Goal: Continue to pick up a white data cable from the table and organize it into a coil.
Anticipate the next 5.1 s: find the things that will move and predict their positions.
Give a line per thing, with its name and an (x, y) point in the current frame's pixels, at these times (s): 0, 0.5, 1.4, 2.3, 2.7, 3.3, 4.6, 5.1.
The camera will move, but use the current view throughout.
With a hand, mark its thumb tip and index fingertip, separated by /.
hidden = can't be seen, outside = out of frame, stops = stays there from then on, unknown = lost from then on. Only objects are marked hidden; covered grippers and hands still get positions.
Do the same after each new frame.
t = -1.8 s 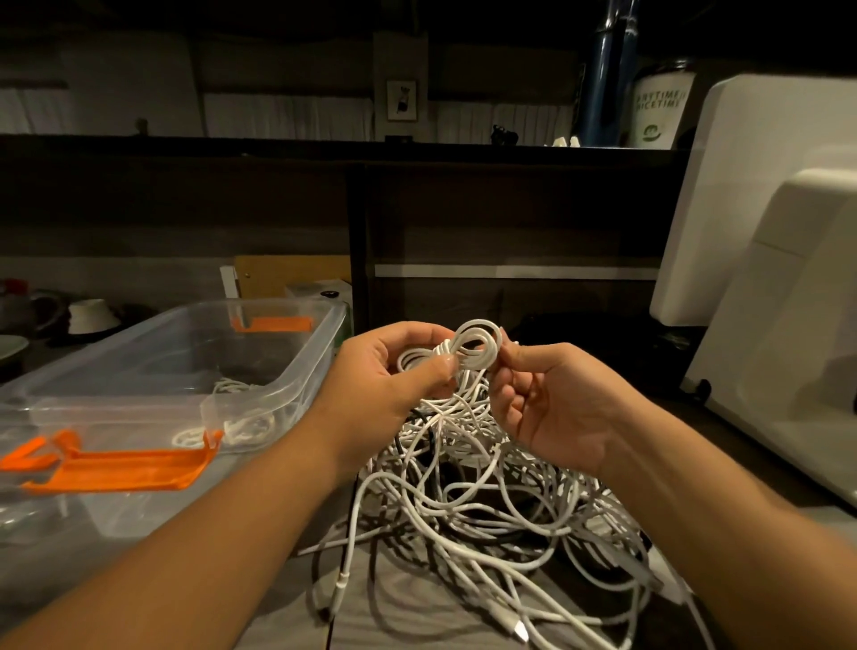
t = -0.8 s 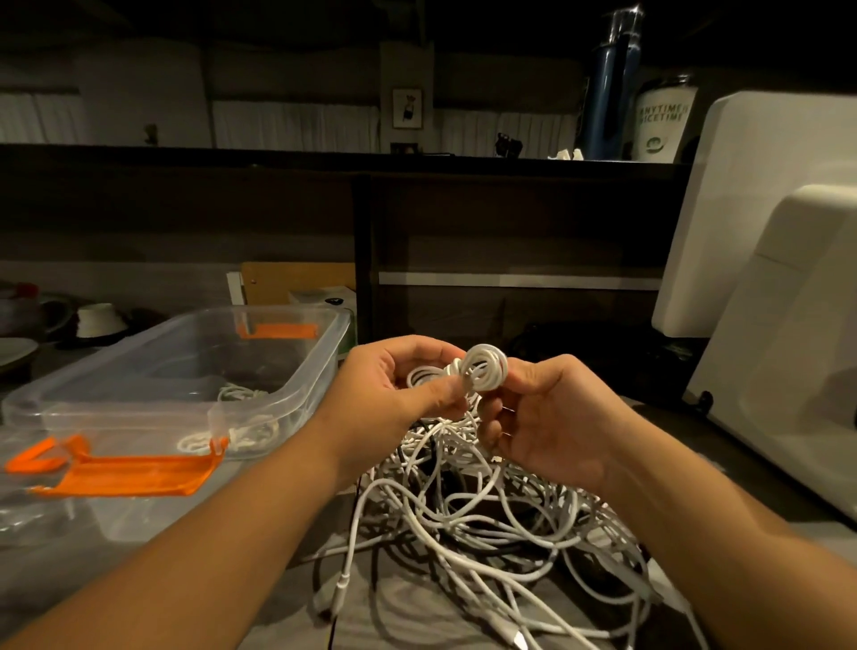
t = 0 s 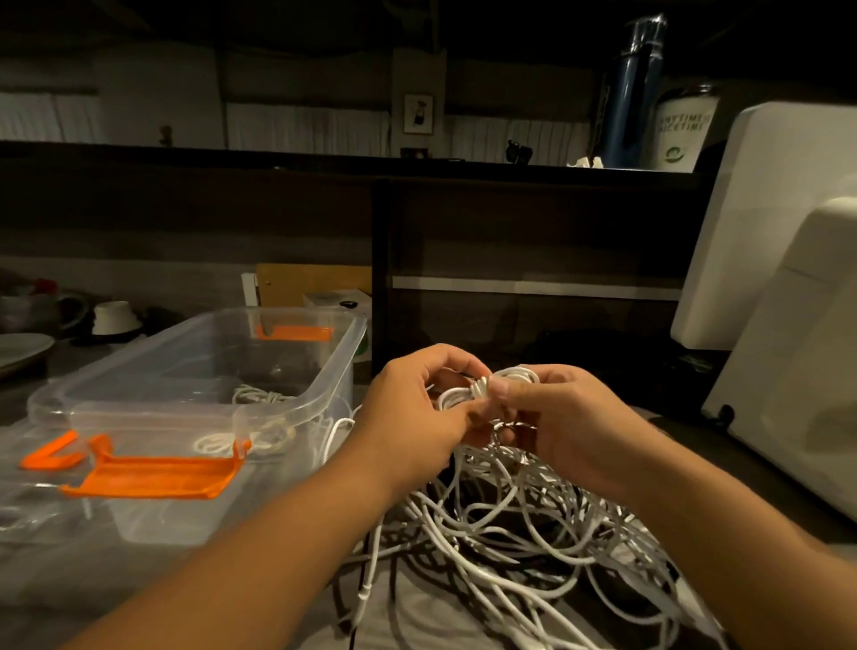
white data cable: (485, 389) (475, 388) (476, 364) (472, 383) (464, 381) (490, 339) (246, 382) (265, 409)
left hand: (491, 402)/(489, 378) (485, 403)/(483, 378) (486, 360)/(491, 346) (477, 385)/(485, 373) (467, 385)/(460, 374) (466, 333)/(464, 324) (209, 344)/(198, 348) (255, 321)/(253, 328)
right hand: (481, 386)/(473, 404) (495, 414)/(482, 381) (477, 416)/(463, 391) (512, 422)/(488, 374) (495, 397)/(480, 361) (535, 323)/(528, 318) (272, 347)/(278, 359) (283, 318)/(281, 323)

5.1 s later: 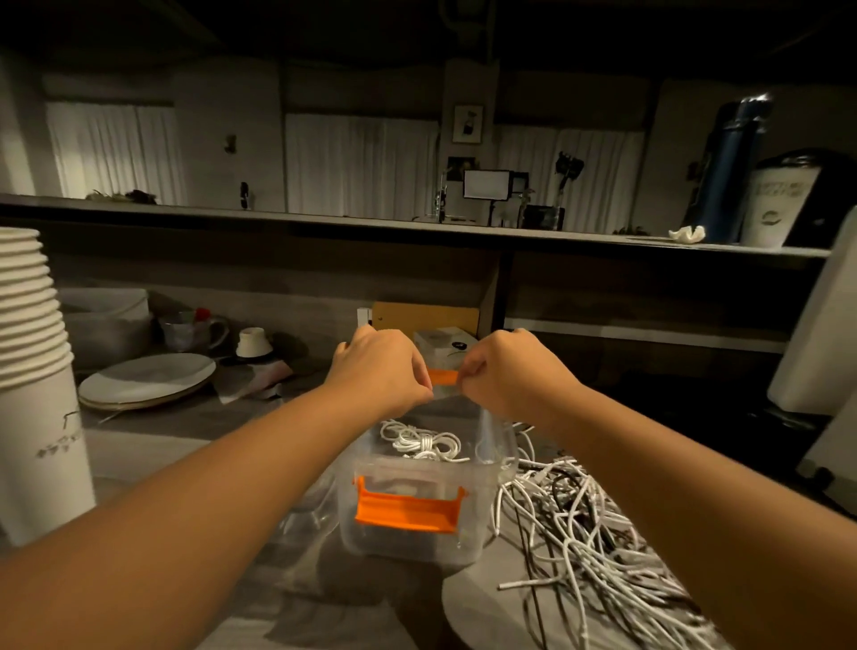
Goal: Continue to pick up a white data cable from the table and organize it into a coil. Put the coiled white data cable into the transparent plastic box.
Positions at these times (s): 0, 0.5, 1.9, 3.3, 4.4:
white data cable: hidden hidden (610, 456) (597, 462) (626, 446)
left hand: (435, 382)/(430, 387) (583, 414)/(583, 427) (599, 431)/(617, 468) (591, 409)/(624, 421) (636, 414)/(670, 469)
right hand: (457, 381)/(449, 381) (594, 400)/(577, 408) (614, 458)/(616, 465) (604, 512)/(597, 515) (670, 428)/(652, 423)

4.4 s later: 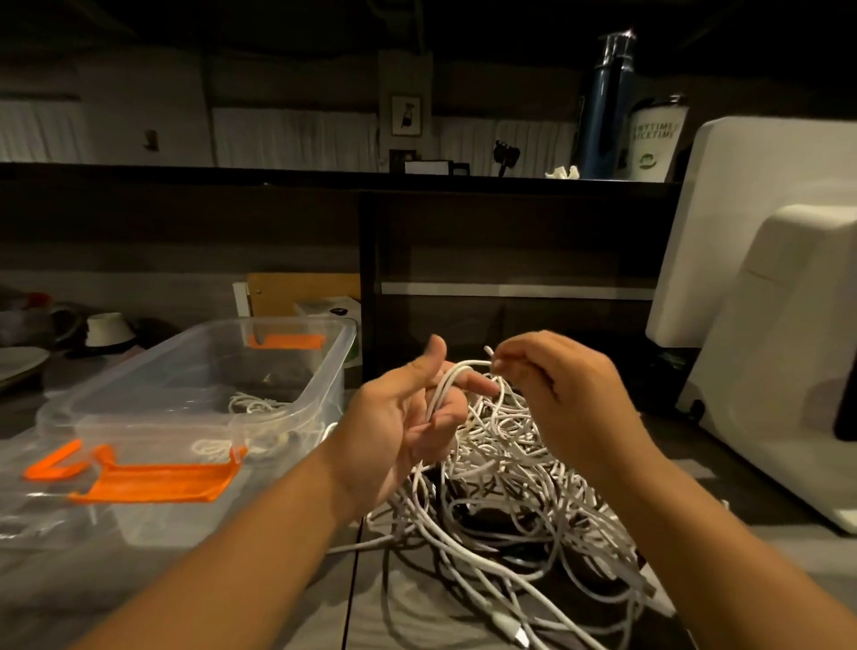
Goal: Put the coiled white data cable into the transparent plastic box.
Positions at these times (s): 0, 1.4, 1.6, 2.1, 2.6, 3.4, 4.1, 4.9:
white data cable: (453, 379) (440, 374) (451, 381) (441, 380) (419, 355) (400, 361) (404, 365) (408, 360)
left hand: (445, 336)/(496, 399) (511, 420)/(471, 356) (479, 436)/(470, 412) (436, 401)/(464, 377) (436, 360)/(446, 326) (413, 366)/(418, 341) (415, 373)/(425, 349) (416, 368)/(426, 346)
right hand: (502, 356)/(492, 355) (461, 408)/(479, 399) (480, 385)/(502, 387) (470, 401)/(484, 396) (427, 442)/(437, 463) (502, 364)/(498, 372) (494, 380)/(508, 426) (496, 381)/(477, 383)

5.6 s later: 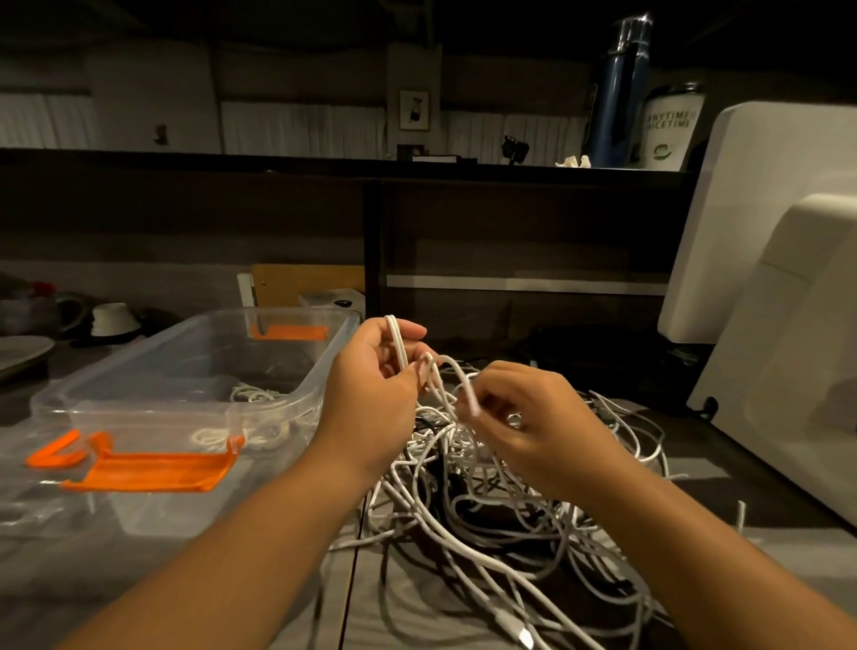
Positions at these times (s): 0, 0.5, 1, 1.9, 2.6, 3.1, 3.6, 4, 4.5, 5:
white data cable: (410, 354) (408, 352) (451, 376) (436, 342) (448, 360) (439, 397) (450, 339) (453, 356) (414, 376) (422, 364)
left hand: (422, 357)/(427, 334) (418, 359)/(430, 334) (458, 379)/(472, 405) (507, 394)/(459, 283) (526, 393)/(486, 377) (453, 389)/(438, 430) (427, 310)/(457, 360) (427, 344)/(447, 386) (403, 343)/(419, 360) (421, 316)/(461, 324)
right hand: (453, 407)/(449, 416) (483, 389)/(503, 412) (515, 339)/(507, 345) (429, 434)/(402, 415) (461, 419)/(468, 376) (447, 425)/(465, 399) (464, 418)/(462, 391) (483, 379)/(483, 345) (505, 444)/(432, 375) (435, 433)/(437, 401)

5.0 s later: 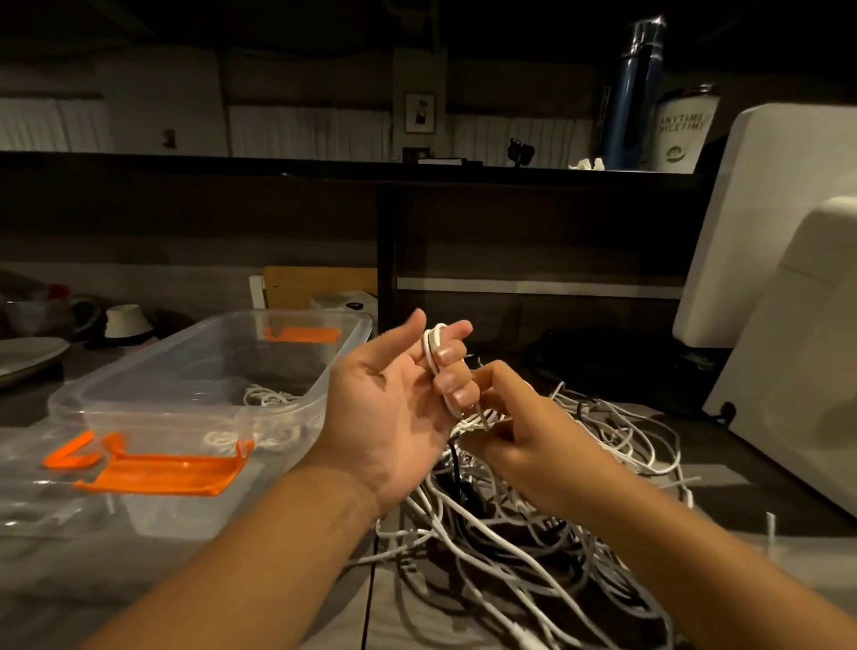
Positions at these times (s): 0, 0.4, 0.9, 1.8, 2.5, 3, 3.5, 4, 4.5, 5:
white data cable: (441, 367) (431, 358) (485, 384) (472, 378) (506, 356) (478, 364) (466, 376) (465, 372) (461, 372) (475, 388)
left hand: (443, 320)/(479, 327) (504, 358)/(454, 313) (522, 445)/(532, 369) (465, 368)/(473, 403) (494, 357)/(506, 348) (437, 330)/(472, 331) (434, 332)/(432, 358) (428, 327)/(435, 349) (431, 323)/(430, 349) (460, 354)/(462, 375)
right hand: (453, 437)/(455, 405) (449, 434)/(433, 419) (501, 362)/(495, 369) (473, 383)/(447, 376) (522, 348)/(501, 353) (496, 366)/(474, 379) (518, 347)/(502, 378) (458, 397)/(456, 434) (448, 430)/(441, 439) (501, 366)/(511, 375)

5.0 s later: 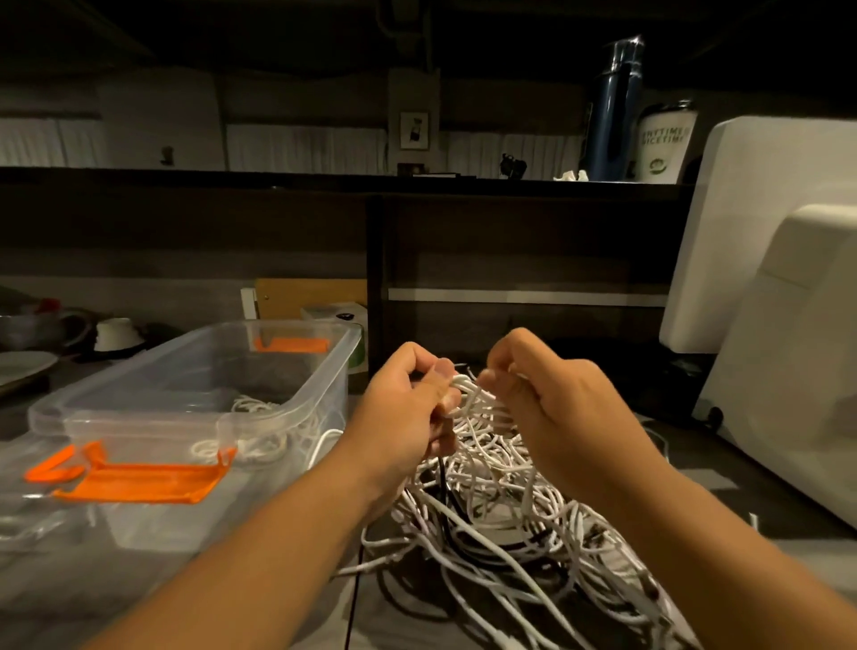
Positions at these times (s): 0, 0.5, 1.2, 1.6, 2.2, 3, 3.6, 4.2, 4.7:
white data cable: (459, 394) (488, 400) (512, 429) (475, 375) (453, 384) (456, 403) (492, 410) (454, 381) (481, 409)
left hand: (445, 361)/(447, 382) (480, 404)/(476, 389) (489, 435)/(480, 415) (463, 386)/(454, 372) (448, 385)/(442, 379) (465, 400)/(459, 397) (473, 413)/(476, 395) (452, 383)/(451, 375) (465, 415)/(480, 402)
right hand: (482, 371)/(493, 381) (507, 342)/(508, 367) (495, 374)/(491, 402) (482, 386)/(482, 427) (477, 403)/(483, 423) (473, 409)/(466, 418) (496, 398)/(476, 393) (455, 425)/(462, 445) (492, 374)/(482, 382)

